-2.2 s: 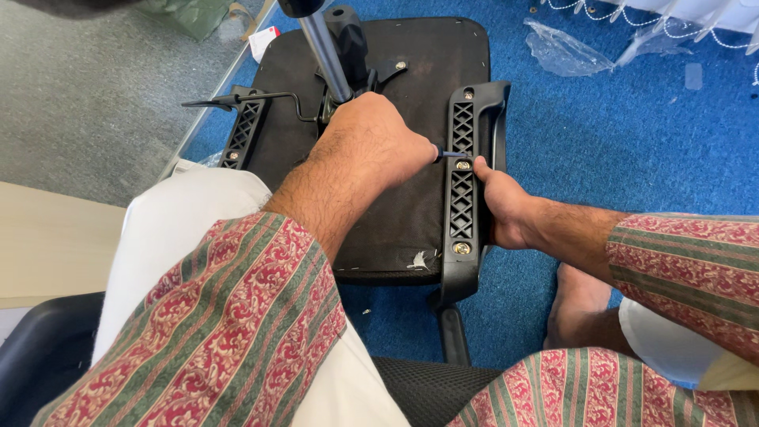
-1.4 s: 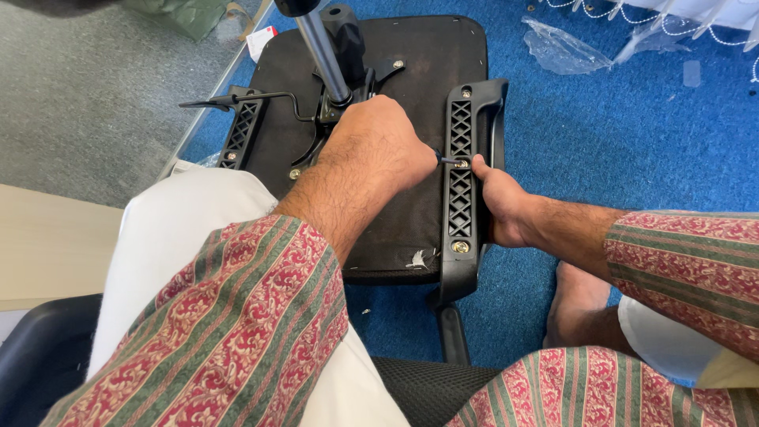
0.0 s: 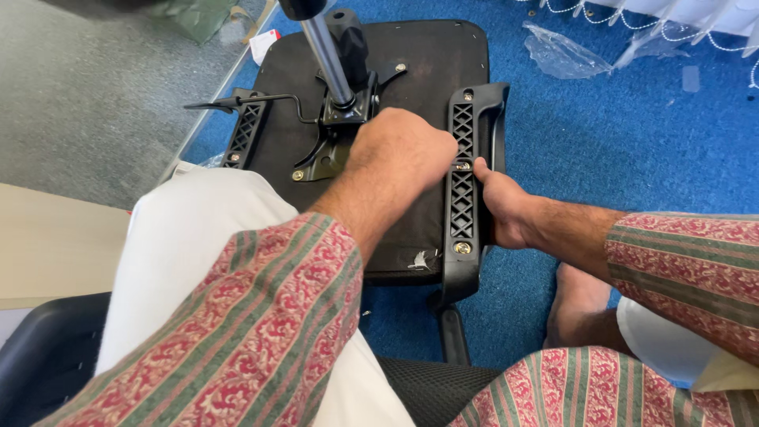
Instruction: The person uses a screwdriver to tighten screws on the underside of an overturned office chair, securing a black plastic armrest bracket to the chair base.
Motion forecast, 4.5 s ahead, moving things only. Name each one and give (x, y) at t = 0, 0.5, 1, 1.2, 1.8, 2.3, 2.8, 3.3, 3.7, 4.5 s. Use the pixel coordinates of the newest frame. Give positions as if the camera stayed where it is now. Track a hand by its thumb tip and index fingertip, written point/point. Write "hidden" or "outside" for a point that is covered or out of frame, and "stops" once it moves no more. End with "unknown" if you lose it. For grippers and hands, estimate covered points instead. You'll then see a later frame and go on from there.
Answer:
black-handled screwdriver: (454, 164) (438, 162) (439, 158) (441, 156) (435, 173) (427, 160) (437, 161) (457, 166) (440, 173) hidden
left hand: (436, 142)/(414, 149) (411, 149)/(408, 175) (411, 150)/(389, 141) (415, 145)/(407, 136) (414, 179)/(395, 205) (425, 184)/(387, 163) (428, 178)/(405, 165) (438, 150)/(413, 144) (416, 156)/(401, 170) (438, 168)/(409, 166)
right hand: (480, 160)/(447, 194) (480, 159)/(448, 196) (480, 160)/(451, 197) (480, 160)/(449, 197) (479, 160)/(449, 200) (477, 159)/(448, 195) (477, 159)/(450, 197) (480, 165)/(445, 198) (480, 165)/(447, 200) (476, 195)/(485, 196)

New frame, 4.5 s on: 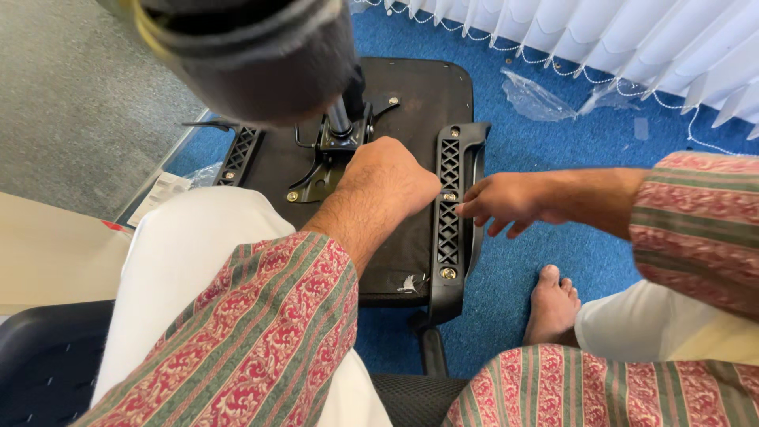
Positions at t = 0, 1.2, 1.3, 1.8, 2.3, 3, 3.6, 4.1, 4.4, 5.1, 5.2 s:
black-handled screwdriver: hidden (507, 119) (507, 120) (492, 124) (492, 121) (485, 122) (483, 119) (478, 117) stops
left hand: (422, 185)/(395, 182) (439, 230)/(419, 248) (420, 232)/(400, 258) (397, 223)/(369, 259) (464, 238)/(435, 235) (457, 284)/(414, 241) (453, 277)/(414, 239) stops
right hand: (456, 210)/(465, 211) (502, 136)/(505, 131) (501, 138)/(499, 129) (488, 135)/(494, 113) (484, 131)/(495, 109) (476, 135)/(489, 115) (474, 130)/(486, 105) stops

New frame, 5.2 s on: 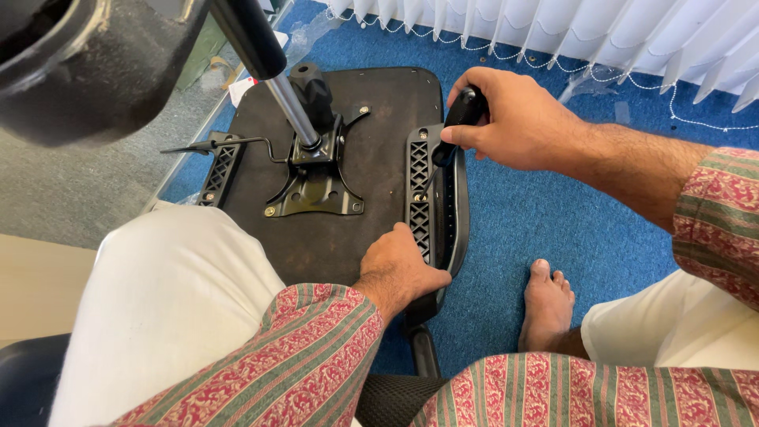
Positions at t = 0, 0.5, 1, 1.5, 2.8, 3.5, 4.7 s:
black-handled screwdriver: (454, 125) (454, 125) (452, 125) (451, 126) (446, 146) (448, 149) (452, 163)
right hand: (446, 138)/(458, 113) (445, 138)/(455, 114) (444, 138)/(452, 110) (444, 141)/(451, 112) (448, 161)/(431, 150) (441, 133)/(455, 137) (441, 146)/(471, 160)

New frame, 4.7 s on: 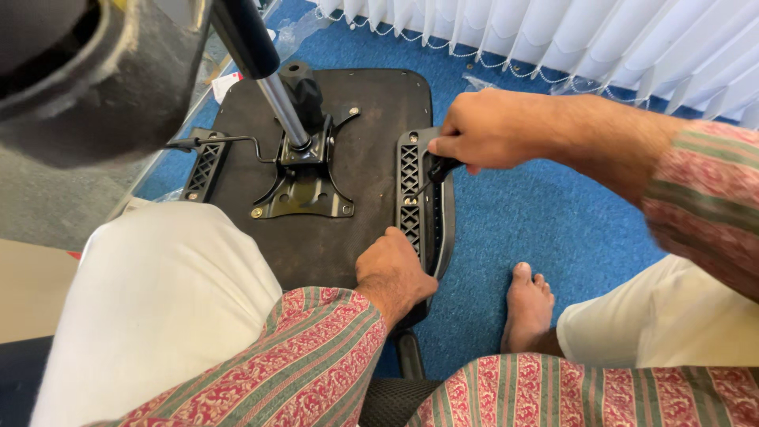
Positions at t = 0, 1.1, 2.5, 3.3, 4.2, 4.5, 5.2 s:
black-handled screwdriver: (440, 167) (431, 163) (446, 161) (453, 176) (454, 176) (456, 179) (446, 170)
left hand: (430, 284)/(391, 249) (436, 287)/(390, 246) (427, 288)/(389, 254) (433, 287)/(391, 250) (429, 290)/(399, 267) (433, 294)/(385, 246) (433, 291)/(388, 252)
right hand: (429, 151)/(458, 165) (440, 171)/(455, 142) (438, 160)/(459, 168) (459, 187)/(481, 170) (445, 167)/(468, 182) (448, 173)/(463, 186) (440, 165)/(463, 172)

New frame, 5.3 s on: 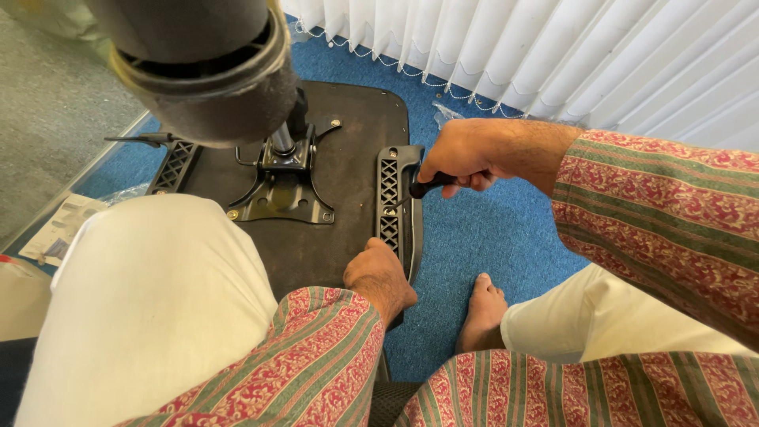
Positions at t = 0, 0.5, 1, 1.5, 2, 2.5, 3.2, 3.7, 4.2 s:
right hand: (423, 180)/(443, 187) (425, 177)/(445, 186) (412, 157)/(438, 173) (424, 171)/(462, 179) (428, 182)/(439, 177) (428, 177)/(451, 186) (427, 178)/(466, 181) (441, 192)/(439, 181) (435, 172)/(451, 190)

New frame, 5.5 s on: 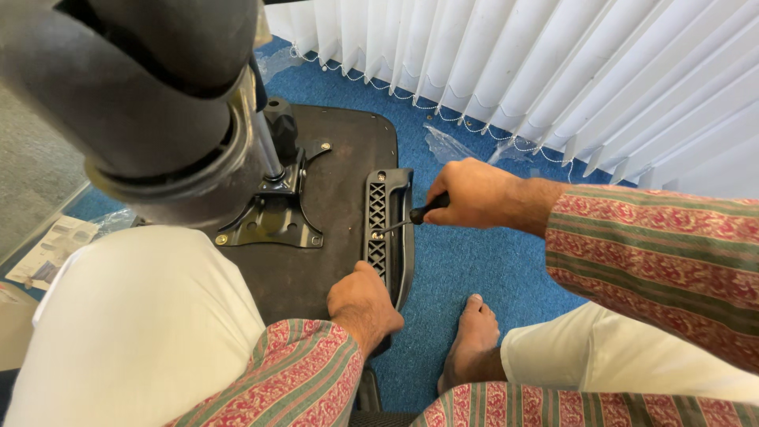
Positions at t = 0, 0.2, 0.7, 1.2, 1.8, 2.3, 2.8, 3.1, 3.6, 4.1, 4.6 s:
black-handled screwdriver: (426, 210) (424, 208) (426, 210) (414, 207) (412, 204) (396, 201) (424, 208) (434, 206) (417, 216) (415, 202) (418, 211)
right hand: (429, 220)/(432, 208) (430, 220)/(433, 207) (418, 199)/(435, 210) (404, 199)/(422, 209) (401, 197)/(425, 205) (403, 206)/(406, 194) (433, 225)/(417, 212) (436, 202)/(431, 203) (426, 216)/(429, 208) (416, 218)/(411, 192) (410, 201)/(423, 212)

